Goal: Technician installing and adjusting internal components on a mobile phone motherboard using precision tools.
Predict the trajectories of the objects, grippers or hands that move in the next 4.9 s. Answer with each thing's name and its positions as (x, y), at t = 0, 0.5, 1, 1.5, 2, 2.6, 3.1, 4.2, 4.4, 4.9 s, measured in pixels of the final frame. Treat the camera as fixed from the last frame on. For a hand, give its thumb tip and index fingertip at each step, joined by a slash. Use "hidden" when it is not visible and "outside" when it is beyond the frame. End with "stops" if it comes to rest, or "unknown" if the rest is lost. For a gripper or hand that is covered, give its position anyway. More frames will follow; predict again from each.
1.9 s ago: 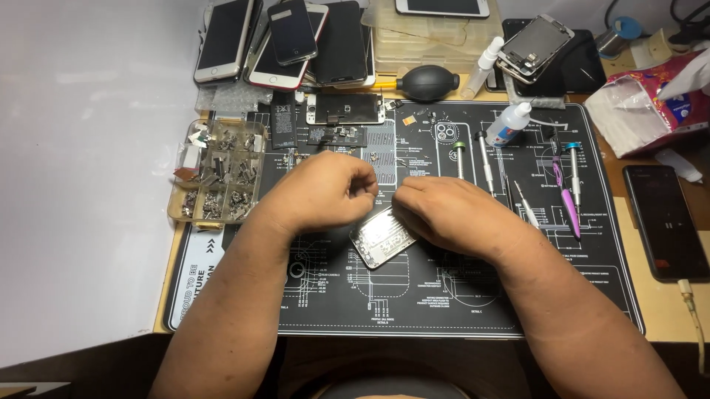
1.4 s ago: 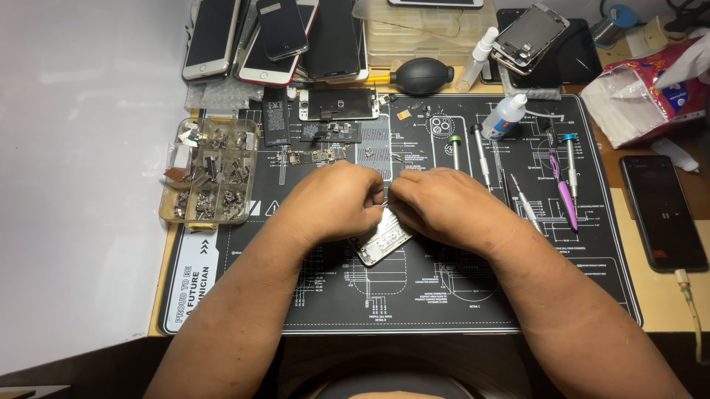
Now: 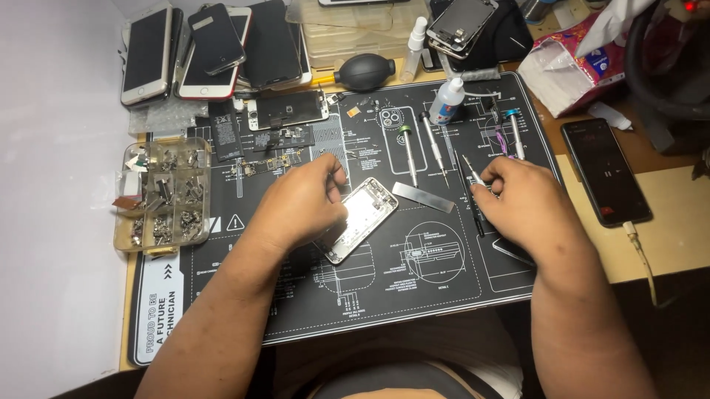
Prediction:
silver precision knife: (479, 181) (473, 164) (380, 179) (372, 182) (370, 175) (372, 176) (375, 177) (381, 172) (390, 167) (395, 172)
left hand: (323, 207)/(339, 192) (332, 211)/(340, 181) (314, 186)/(322, 165) (294, 160)/(301, 147) (325, 170)/(333, 157) (329, 165)/(336, 161) (332, 167)/(335, 163) (328, 186)/(326, 181) (339, 212)/(337, 201) (338, 203)/(336, 198)
right hand: (478, 188)/(487, 183) (481, 166)/(482, 160) (381, 167)/(374, 159) (370, 182)/(362, 174) (375, 176)/(365, 169) (379, 174)/(371, 172) (381, 171)/(374, 170) (385, 168)/(378, 165) (393, 161)/(384, 160) (394, 171)/(385, 172)

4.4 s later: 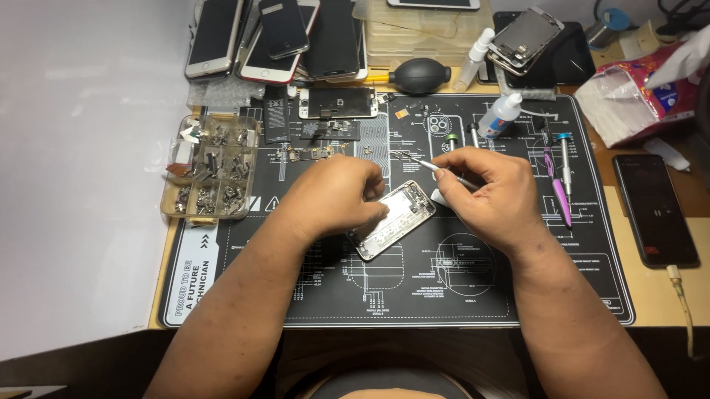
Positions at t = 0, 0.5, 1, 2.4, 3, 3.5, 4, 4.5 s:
silver precision knife: (440, 172) (442, 177) (424, 223) (412, 225) (408, 218) (409, 221) (411, 223) (421, 230)
left hand: (376, 209)/(375, 198) (376, 200)/(374, 195) (378, 203)/(375, 201) (378, 204)/(375, 199) (369, 191)/(381, 193) (372, 197)/(379, 198) (373, 201)/(376, 196) (375, 194)/(376, 190)
right hand: (441, 166)/(432, 164) (441, 176)/(432, 177) (424, 222)/(416, 217) (416, 227)/(410, 221) (411, 222)/(407, 225) (411, 224)/(413, 220) (412, 226)/(413, 221) (419, 230)/(418, 226)

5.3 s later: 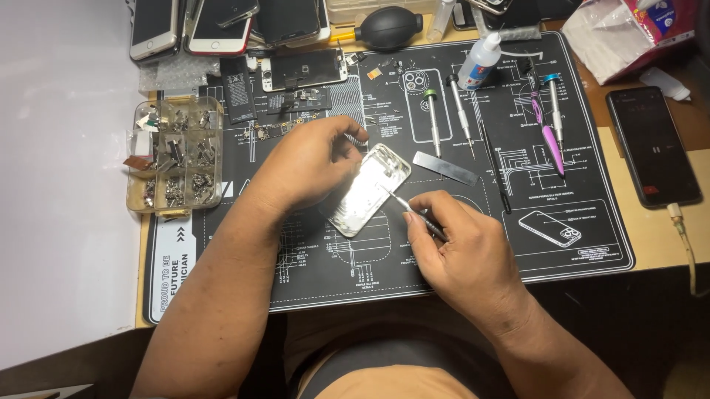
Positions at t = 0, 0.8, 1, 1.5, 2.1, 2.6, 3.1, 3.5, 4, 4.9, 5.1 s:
silver phone housing: (367, 191) (367, 191) (367, 191) (368, 193) (386, 201) (386, 207) (380, 217) stops
silver precision knife: (415, 214) (410, 213) (410, 211) (419, 219) (439, 211) (447, 213) (443, 216) (423, 217) (426, 213) (448, 212) (450, 210)
left hand: (348, 161)/(361, 138) (332, 139)/(338, 135) (331, 137)/(337, 133) (360, 162)/(372, 142) (342, 180)/(341, 160) (375, 250)/(400, 176) (387, 230)/(366, 186) (362, 206)/(373, 180) (374, 198)/(376, 181) (366, 174)/(381, 166) (383, 196)/(391, 184)
right hand: (416, 216)/(412, 211) (408, 215)/(407, 208) (410, 216)/(408, 208) (420, 224)/(421, 219) (438, 219)/(441, 212) (445, 221)/(449, 212) (440, 222)/(441, 213) (423, 219)/(422, 215) (429, 217)/(426, 213) (449, 212)/(445, 208) (453, 207)/(450, 205)

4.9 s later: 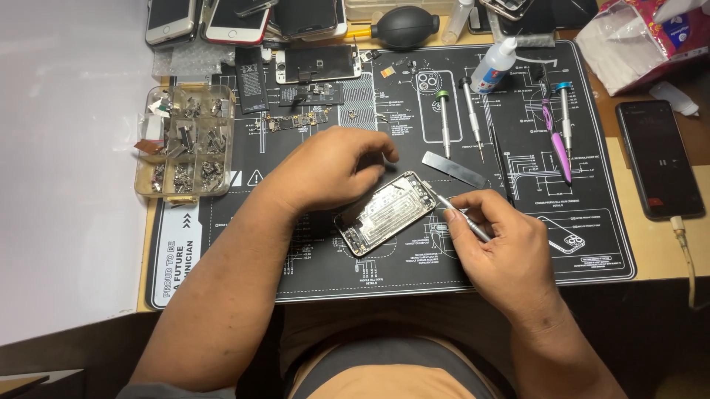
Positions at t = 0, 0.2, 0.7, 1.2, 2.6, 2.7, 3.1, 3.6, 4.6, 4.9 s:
silver precision knife: (456, 212) (458, 210) (465, 210) (465, 214) (467, 204) stops
tiny metal phone component: hidden hidden hidden (387, 144) (408, 145) (408, 145) (407, 145) (401, 139) (405, 146) (408, 148)
left hand: (377, 170)/(392, 163) (392, 193)/(400, 182) (395, 160)/(402, 156) (396, 146)/(422, 143) (411, 153)/(428, 135) (410, 154)/(427, 134) (407, 152)/(427, 132) (399, 143)/(416, 112) (403, 151)/(419, 136) (404, 155)/(421, 137)
right hand: (457, 212)/(454, 207) (462, 208)/(458, 205) (469, 209)/(465, 202) (463, 217)/(466, 208) (471, 210)/(471, 201) stops

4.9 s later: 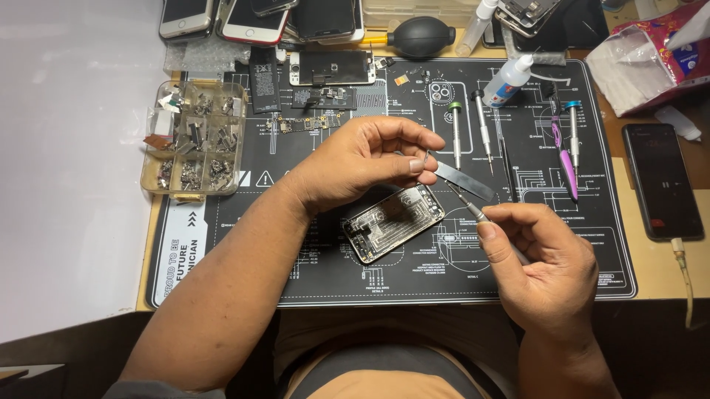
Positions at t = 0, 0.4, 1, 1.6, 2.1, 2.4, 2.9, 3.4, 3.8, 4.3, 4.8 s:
tiny metal phone component: (426, 157) (427, 157) hidden hidden (422, 148) (424, 147) (438, 168) (443, 173) (442, 173) (441, 173) (446, 181)
left hand: (422, 165)/(439, 148) (422, 160)/(426, 151) (415, 158)/(424, 151) (418, 156)/(429, 113) (417, 151)/(432, 140) (413, 149)/(422, 143) (432, 171)/(441, 165) (439, 184)/(451, 167) (437, 182)/(451, 168) (436, 180)/(456, 161) (440, 189)/(456, 177)
right hand: (484, 225)/(487, 215) (484, 224)/(487, 214) (489, 219)/(490, 209) (486, 220)/(489, 211) (490, 221)/(491, 211) (490, 221)/(491, 212) (490, 216)/(485, 209) (486, 213)/(480, 204) (489, 210)/(483, 204) (489, 214)/(484, 205) (488, 218)/(483, 211)

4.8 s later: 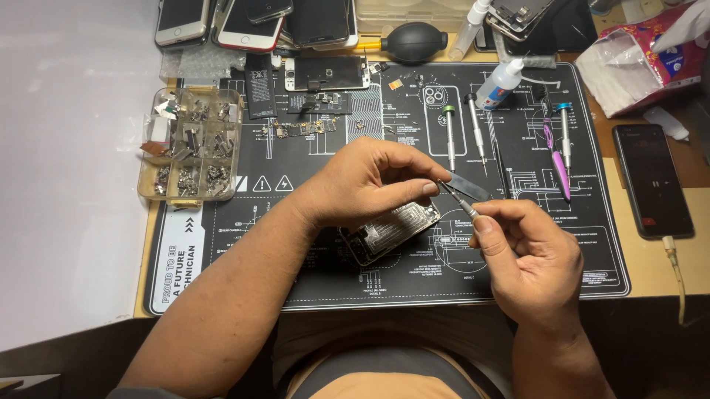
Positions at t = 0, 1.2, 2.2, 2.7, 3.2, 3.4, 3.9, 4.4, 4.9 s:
silver precision knife: (475, 215) (474, 215) (501, 182) (476, 172) (472, 175) (469, 174) (435, 184) (433, 167) (453, 170)
tiny metal phone component: (439, 183) (437, 180) (436, 156) (432, 158) (433, 165) (434, 169) (416, 199) (413, 186) (432, 185)
green-capped screwdriver: (450, 137) (450, 137) (450, 137) (450, 137) (450, 137) (450, 137) (450, 137) (429, 128) (440, 134)
left hand: (434, 191)/(449, 179) (431, 183)/(449, 180) (426, 153)/(415, 138) (423, 154)/(412, 145) (426, 161)/(434, 141) (426, 168)/(435, 144) (363, 188)/(363, 186) (405, 191)/(404, 183) (425, 192)/(433, 189)
right hand: (481, 219)/(476, 212) (479, 220)/(476, 213) (491, 192)/(504, 176) (433, 166)/(445, 172) (435, 174)/(446, 177) (435, 179)/(450, 184) (432, 199)/(421, 196) (429, 182)/(423, 185) (441, 188)/(438, 189)

